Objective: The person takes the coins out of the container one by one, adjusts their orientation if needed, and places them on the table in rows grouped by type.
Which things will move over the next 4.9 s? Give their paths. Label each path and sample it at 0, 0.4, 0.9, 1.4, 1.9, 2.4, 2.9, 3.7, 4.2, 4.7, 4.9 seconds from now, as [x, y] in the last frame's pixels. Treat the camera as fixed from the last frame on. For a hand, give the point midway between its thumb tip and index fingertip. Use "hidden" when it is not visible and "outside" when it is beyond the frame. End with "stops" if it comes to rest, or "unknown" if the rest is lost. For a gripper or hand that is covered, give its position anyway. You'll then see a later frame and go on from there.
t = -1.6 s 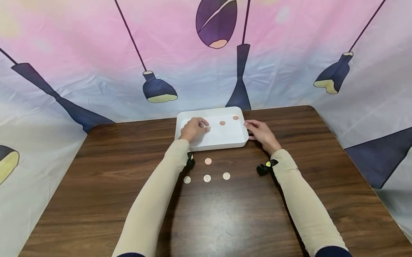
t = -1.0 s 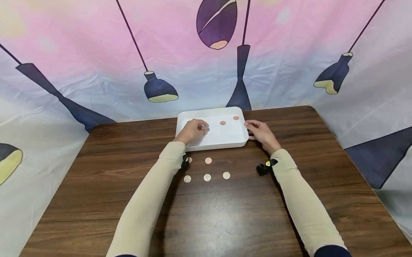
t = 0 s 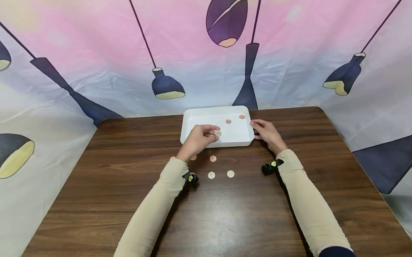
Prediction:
silver coin: [218, 133] [226, 147] [228, 156] [239, 168] [250, 173] stops
copper coin: [229, 121] [229, 121] [229, 121] [229, 121] [229, 121] [229, 121] [229, 121] [229, 122] [222, 125] [214, 131] [214, 131]
left hand: [214, 134] [222, 148] [224, 156] [233, 168] [245, 175] [246, 174] [235, 141] [219, 122] [215, 125] [206, 131] [208, 130]

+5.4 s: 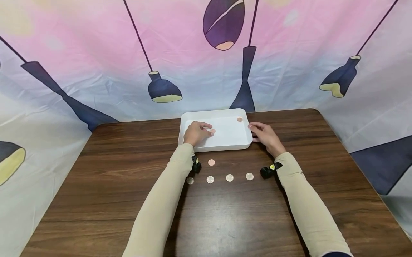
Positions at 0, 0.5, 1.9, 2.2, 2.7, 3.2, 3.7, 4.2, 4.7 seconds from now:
copper coin: [212, 131] [213, 130] [210, 134] [211, 134] [215, 134] [223, 145] [230, 158] stops
left hand: [207, 130] [208, 131] [205, 135] [206, 134] [211, 134] [219, 146] [227, 160] [226, 162] [227, 150]

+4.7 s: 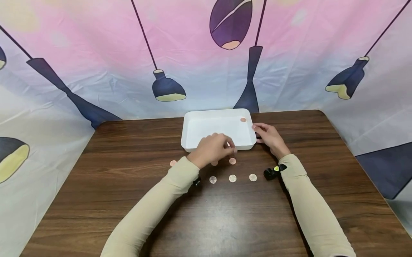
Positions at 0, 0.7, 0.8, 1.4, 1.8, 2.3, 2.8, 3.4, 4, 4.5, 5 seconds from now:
copper coin: [243, 120] [243, 120] [243, 120] [233, 129] [219, 134] [215, 134] stops
left hand: [230, 151] [233, 125] [235, 123] [223, 128] [207, 131] [210, 134] [212, 130] stops

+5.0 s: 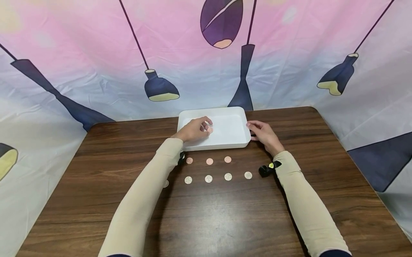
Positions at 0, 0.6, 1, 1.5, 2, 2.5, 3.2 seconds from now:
copper coin: [210, 130] [210, 132] [210, 130] [216, 133] [224, 138] [235, 145] [244, 158]
left hand: [205, 129] [205, 132] [203, 130] [212, 134] [220, 140] [231, 146] [240, 158]

